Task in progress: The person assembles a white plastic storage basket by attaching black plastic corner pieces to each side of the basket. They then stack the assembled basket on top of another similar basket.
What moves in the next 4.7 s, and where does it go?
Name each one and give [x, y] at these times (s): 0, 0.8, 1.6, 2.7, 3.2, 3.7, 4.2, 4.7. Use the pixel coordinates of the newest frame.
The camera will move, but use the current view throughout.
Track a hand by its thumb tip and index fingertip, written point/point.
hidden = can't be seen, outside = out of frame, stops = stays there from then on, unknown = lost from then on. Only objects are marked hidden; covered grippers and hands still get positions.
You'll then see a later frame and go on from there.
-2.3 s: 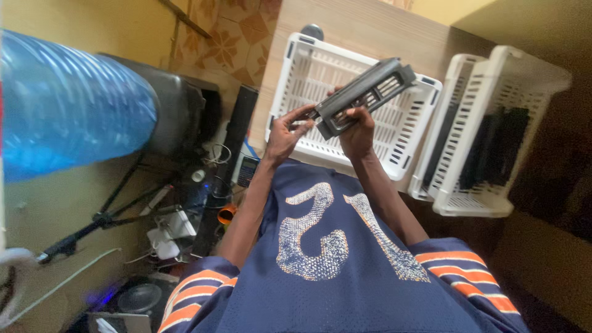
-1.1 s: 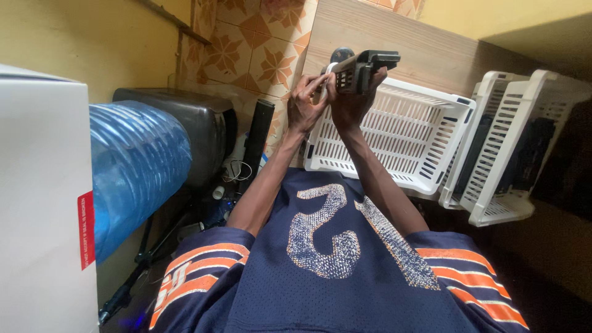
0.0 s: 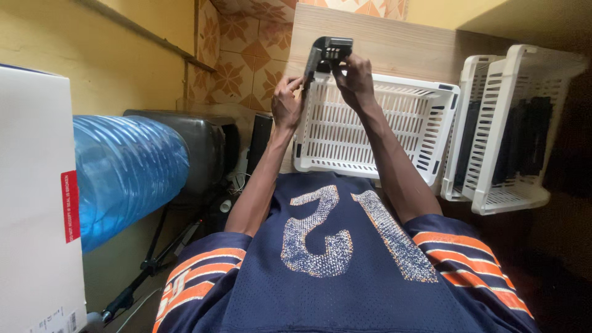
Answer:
black plastic corner piece: [324, 57] [326, 57] [325, 56] [316, 51] [326, 63] [309, 61] [315, 70] [318, 60]
left hand: [311, 85]/[303, 80] [313, 79]/[304, 80] [308, 82]/[296, 75] [307, 83]/[298, 83] [312, 79]/[299, 89] [305, 82]/[295, 99] [307, 88]/[298, 91] [307, 84]/[299, 87]

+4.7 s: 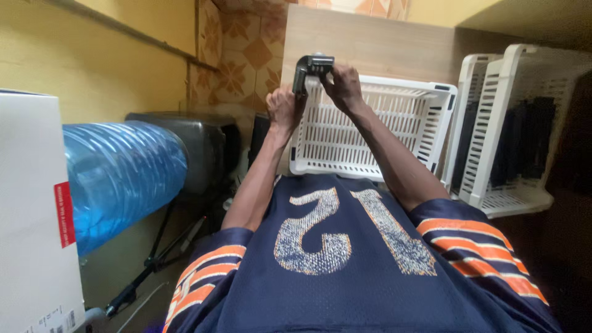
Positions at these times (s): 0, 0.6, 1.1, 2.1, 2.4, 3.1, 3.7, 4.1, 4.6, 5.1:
black plastic corner piece: [310, 71] [304, 68] [327, 86] stops
black plastic corner piece: hidden hidden hidden [560, 140] [591, 151] [409, 170] [444, 171] [501, 123] [510, 100] [503, 97]
left hand: [304, 91]/[295, 94] [299, 89]/[289, 94] [339, 127]/[323, 137] [435, 194]/[426, 173] [443, 180]/[434, 170] [397, 174]/[395, 159] [400, 174]/[405, 160] [469, 117]/[480, 106] [481, 89]/[497, 81] [477, 91]/[493, 80]
right hand: [320, 76]/[324, 73] [318, 71]/[318, 67] [381, 135]/[393, 120] [553, 156]/[571, 153] [563, 169]/[571, 162] [411, 178]/[414, 169] [440, 171]/[441, 166] [490, 132]/[490, 135] [497, 109]/[490, 117] [487, 107]/[481, 115]

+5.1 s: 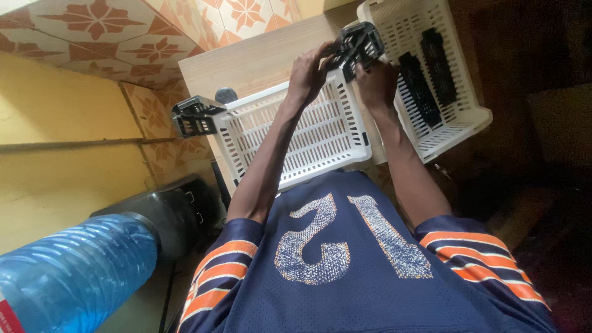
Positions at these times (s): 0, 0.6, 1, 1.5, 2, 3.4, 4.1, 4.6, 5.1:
black plastic corner piece: [357, 50] [355, 54] [357, 63] [357, 57] [356, 57] [362, 71] stops
black plastic corner piece: [419, 90] [419, 90] [419, 90] [419, 90] [419, 90] [436, 80] [308, 197] [294, 199] [267, 178]
left hand: [334, 56]/[338, 41] [336, 58]/[334, 52] [335, 64]/[333, 58] [333, 66]/[336, 59] [322, 71]/[327, 54] [315, 186]/[318, 176] [299, 203]/[301, 196] [295, 209]/[292, 207] [246, 220]/[240, 213]
right hand: [359, 62]/[360, 71] [358, 65]/[361, 76] [357, 76]/[358, 86] [351, 75]/[357, 79] [350, 75]/[357, 70] [424, 112]/[430, 99] [326, 200]/[314, 200] [306, 198]/[302, 193] [257, 178]/[260, 178]

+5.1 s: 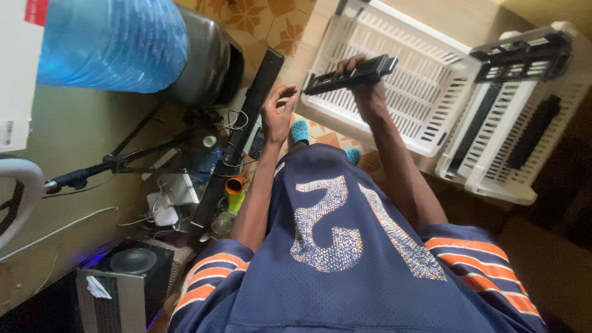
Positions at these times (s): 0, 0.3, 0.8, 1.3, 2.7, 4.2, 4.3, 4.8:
black plastic corner piece: [352, 76] [342, 70] [323, 72] [315, 56] [314, 76] [351, 63] stops
black plastic corner piece: [534, 132] [534, 132] [534, 132] [534, 132] [534, 132] [525, 125] [536, 133] [441, 127]
left hand: [294, 98]/[295, 86] [306, 95]/[305, 81] [308, 90]/[308, 71] [319, 72]/[319, 63] [313, 76]/[310, 60] [426, 134]/[428, 131] [434, 131]/[437, 127] [440, 122]/[442, 126]
right hand: [351, 64]/[350, 68] [342, 70]/[341, 68] [319, 75]/[320, 77] [329, 52]/[310, 28] [351, 48]/[354, 45] [513, 147]/[511, 144] [523, 167]/[515, 153] [455, 155]/[441, 140]

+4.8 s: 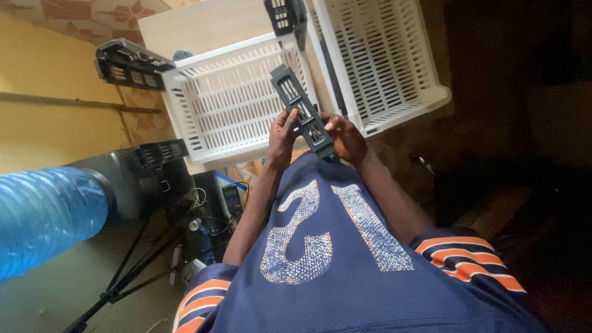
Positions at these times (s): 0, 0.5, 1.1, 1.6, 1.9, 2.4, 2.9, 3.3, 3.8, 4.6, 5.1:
black plastic corner piece: [302, 112] [326, 104] [359, 105] [343, 98] [337, 106] [333, 105] [328, 104] [324, 103] [342, 107] stops
white slotted plastic basket: [381, 56] [381, 56] [381, 56] [381, 56] [381, 56] [381, 56] [381, 56] [381, 56] [384, 34] [375, 86] [278, 232]
left hand: [295, 111]/[304, 110] [312, 135]/[310, 117] [316, 131]/[311, 102] [330, 117]/[322, 85] [330, 117]/[327, 92] [331, 120]/[326, 96] [329, 119]/[326, 98] [331, 118]/[328, 93] [324, 124]/[314, 86] [331, 157]/[292, 122] [228, 245]/[214, 225]
right hand: [329, 125]/[312, 121] [315, 106]/[311, 93] [356, 98]/[360, 90] [336, 91]/[341, 85] [324, 96]/[329, 88] [296, 68]/[314, 74] [305, 69]/[316, 74] [319, 52]/[323, 64] [352, 100]/[362, 80] [326, 156]/[330, 136] [296, 260]/[309, 253]

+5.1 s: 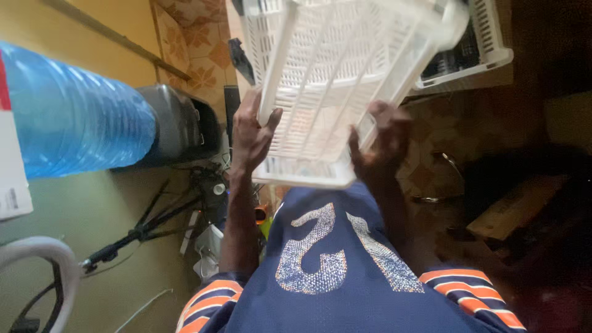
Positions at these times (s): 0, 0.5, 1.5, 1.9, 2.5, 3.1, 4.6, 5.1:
white slotted plastic basket: [338, 88] [305, 153] [311, 139] [285, 56] outside outside outside outside
left hand: [279, 107]/[268, 82] [276, 130]/[280, 108] [213, 158]/[206, 134] [157, 71]/[142, 43] outside outside outside outside
right hand: [350, 125]/[371, 105] [373, 143]/[397, 112] [390, 144]/[410, 125] [394, 62]/[425, 18] outside outside outside outside

